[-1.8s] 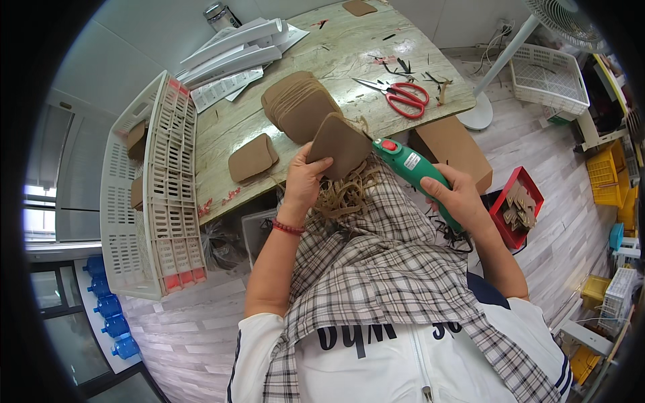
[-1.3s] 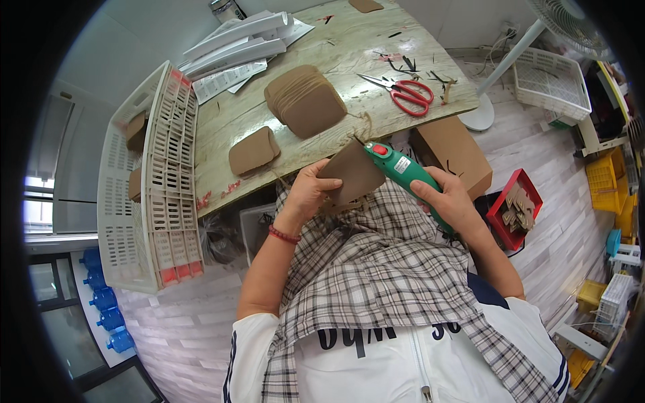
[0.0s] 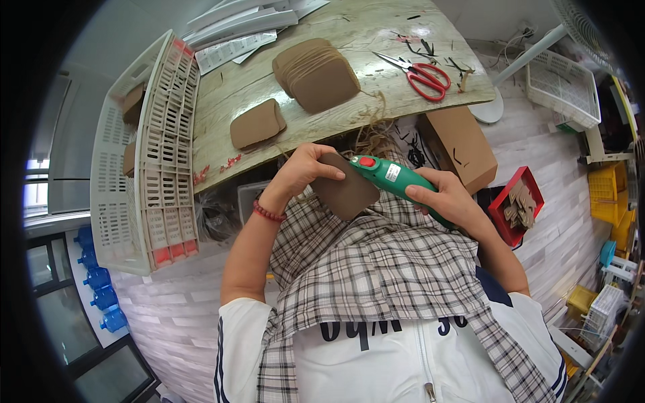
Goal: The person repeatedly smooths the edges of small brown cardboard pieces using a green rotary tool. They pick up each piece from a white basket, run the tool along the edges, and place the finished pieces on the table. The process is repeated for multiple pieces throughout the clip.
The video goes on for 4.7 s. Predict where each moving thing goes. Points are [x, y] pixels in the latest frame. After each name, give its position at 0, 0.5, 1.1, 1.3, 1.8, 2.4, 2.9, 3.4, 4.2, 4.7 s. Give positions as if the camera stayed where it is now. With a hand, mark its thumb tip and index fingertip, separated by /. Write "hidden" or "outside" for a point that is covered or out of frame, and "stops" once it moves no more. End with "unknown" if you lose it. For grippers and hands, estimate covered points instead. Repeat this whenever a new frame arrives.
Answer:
green electric trimming tool: [399, 179] [406, 163] [415, 167] [416, 160] [413, 145] [420, 136] [431, 131] [428, 157] [416, 169] [410, 175]
brown rounded cardboard piece: [346, 187] [248, 125] stops
brown rounded cardboard piece: [328, 85] [328, 85] [331, 86] [325, 95] [330, 81] [353, 91] [365, 108] [354, 130] [330, 154] [333, 163]
left hand: [341, 176]/[343, 166] [237, 122]/[230, 113] [321, 106]/[311, 85] [322, 108]/[311, 97] [334, 94]/[320, 79] [361, 108]/[351, 92] [367, 125]/[359, 107] [342, 142]/[346, 118] [319, 146]/[318, 135] [327, 152]/[328, 143]
right hand: [407, 191]/[405, 189] [413, 173]/[409, 171] [421, 180]/[420, 176] [422, 174]/[420, 170] [416, 157]/[413, 153] [421, 147]/[418, 147] [433, 142]/[429, 143] [435, 170]/[432, 166] [424, 178]/[420, 179] [418, 187]/[414, 186]

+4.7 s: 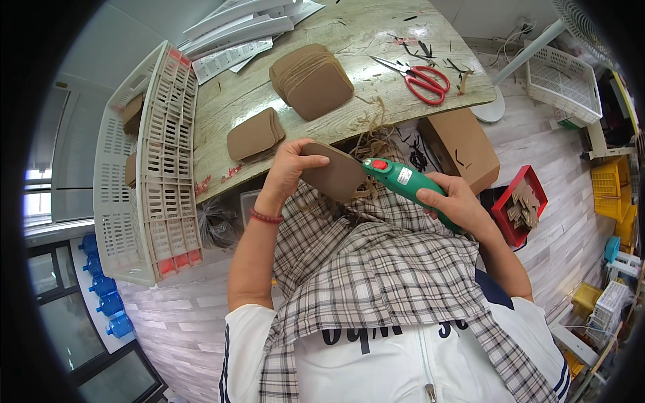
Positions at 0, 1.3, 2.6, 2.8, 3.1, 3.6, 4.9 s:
green electric trimming tool: [410, 182] [409, 169] [416, 146] [417, 142] [419, 134] [430, 148] [414, 173]
brown rounded cardboard piece: [333, 172] [253, 134] stops
brown rounded cardboard piece: [321, 92] [321, 92] [350, 92] [356, 98] [367, 107] [357, 121] [330, 160]
left hand: [327, 160]/[328, 151] [313, 106]/[297, 82] [350, 105]/[340, 92] [358, 111]/[349, 97] [369, 122]/[357, 108] [347, 134]/[343, 114] [322, 148]/[321, 141]
right hand: [418, 194]/[415, 193] [416, 183]/[414, 179] [417, 158]/[415, 157] [419, 153]/[415, 153] [421, 144]/[418, 145] [436, 159]/[432, 162] [422, 184]/[417, 183]

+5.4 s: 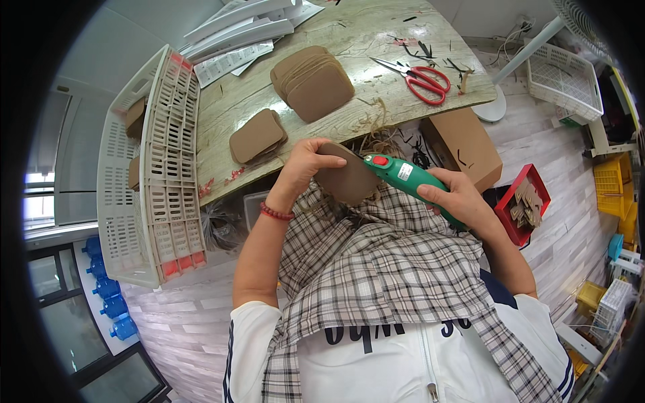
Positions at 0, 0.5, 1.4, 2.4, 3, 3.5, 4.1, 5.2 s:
green electric trimming tool: [411, 178] [407, 174] [410, 158] [410, 156] [428, 146] [423, 154] [418, 151] [431, 136]
brown rounded cardboard piece: [346, 174] [358, 185] [256, 136] [256, 136] hidden hidden hidden hidden
brown rounded cardboard piece: [322, 93] [322, 93] [332, 116] [345, 123] [256, 139] [250, 138] stops
brown rounded cardboard piece: hidden hidden [325, 86] [325, 86] [325, 86] [325, 86] [334, 88] [375, 116]
left hand: [343, 162]/[343, 154] [356, 173]/[358, 161] [341, 124]/[326, 109] [357, 135]/[343, 117] [250, 148]/[253, 130] [317, 107]/[301, 87] [334, 101]/[319, 87] [373, 130]/[363, 114]
right hand: [419, 189]/[418, 188] [414, 184]/[413, 184] [413, 172]/[413, 166] [413, 169]/[415, 161] [430, 158]/[429, 155] [426, 167]/[425, 162] [420, 162]/[417, 160] [434, 146]/[430, 149]

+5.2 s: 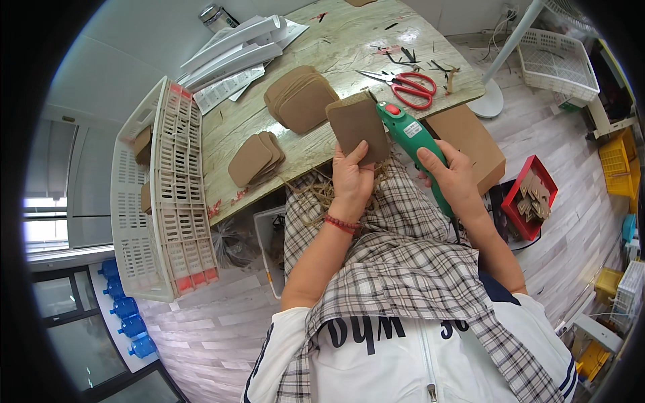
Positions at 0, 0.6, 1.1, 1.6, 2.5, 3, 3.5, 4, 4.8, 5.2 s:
green electric trimming tool: [416, 141] [419, 172] [418, 174] [414, 187] [388, 168] [406, 169] [407, 165] [415, 155] [419, 140] [429, 156]
brown rounded cardboard piece: [359, 129] [359, 164] [339, 172] [340, 181] [283, 164] [250, 160] stops
brown rounded cardboard piece: [306, 105] [306, 105] [306, 105] [306, 105] [306, 105] [306, 105] [314, 118] [335, 107] [364, 124] [357, 137]
left hand: [363, 142]/[353, 127] [353, 173]/[354, 152] [331, 167]/[325, 157] [332, 170]/[332, 162] [273, 159]/[270, 148] [298, 120]/[281, 96] [316, 127]/[306, 129] [341, 114]/[330, 104] [374, 134]/[362, 119] [354, 149]/[351, 126]
right hand: [419, 151]/[418, 154] [425, 183]/[425, 179] [427, 185]/[425, 188] [422, 195]/[420, 196] [396, 177]/[395, 179] [411, 180]/[411, 179] [412, 176]/[412, 175] [417, 166]/[415, 166] [421, 151]/[419, 154] [435, 168]/[433, 167]

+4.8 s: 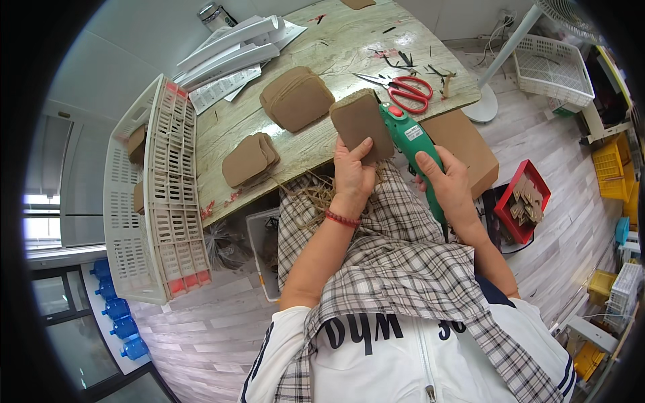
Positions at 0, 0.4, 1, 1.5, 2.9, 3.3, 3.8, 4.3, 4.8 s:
green electric trimming tool: [416, 144] [426, 161] [413, 175] [410, 185] [400, 181] [400, 181] [400, 173] [402, 161] [403, 151]
brown rounded cardboard piece: [362, 127] [354, 140] [360, 179] [330, 176] [243, 161] stops
brown rounded cardboard piece: [303, 103] [303, 103] [303, 103] [303, 103] [303, 103] [303, 103] [309, 124] [322, 116] [338, 121]
left hand: [370, 138]/[359, 122] [351, 152]/[347, 129] [350, 187]/[357, 165] [321, 165]/[320, 158] [233, 157]/[226, 150] [295, 118]/[279, 94] [313, 131]/[299, 128] [329, 125]/[315, 112] [351, 133]/[337, 117]
right hand: [418, 155]/[416, 159] [432, 173]/[429, 172] [419, 186]/[418, 184] [418, 194]/[415, 193] [408, 192]/[406, 187] [407, 193]/[407, 188] [407, 185]/[407, 181] [405, 172]/[403, 172] [405, 164]/[404, 164]

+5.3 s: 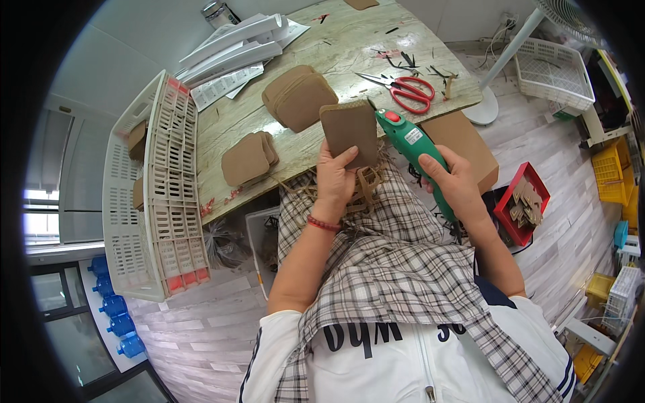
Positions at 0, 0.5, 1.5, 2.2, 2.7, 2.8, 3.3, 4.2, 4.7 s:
green electric trimming tool: [417, 147] [414, 175] [403, 186] [393, 187] [392, 174] [398, 174] [407, 173] [402, 159] [407, 148]
brown rounded cardboard piece: [350, 135] [346, 161] [324, 180] [346, 198] [238, 162] [244, 160] stops
brown rounded cardboard piece: [304, 103] [304, 103] [304, 103] [304, 103] [304, 103] [304, 103] [314, 118] [333, 120] [355, 134]
left hand: [355, 149]/[344, 129] [338, 173]/[341, 149] [317, 168]/[316, 161] [339, 185]/[340, 176] [228, 159]/[222, 149] [236, 151]/[224, 134] [310, 132]/[292, 120] [342, 130]/[331, 119] [363, 147]/[353, 134]
right hand: [421, 159]/[418, 160] [421, 187]/[420, 181] [411, 193]/[409, 195] [401, 196]/[401, 197] [398, 183]/[396, 185] [405, 182]/[402, 182] [412, 183]/[411, 184] [405, 170]/[404, 170] [410, 157]/[408, 160]

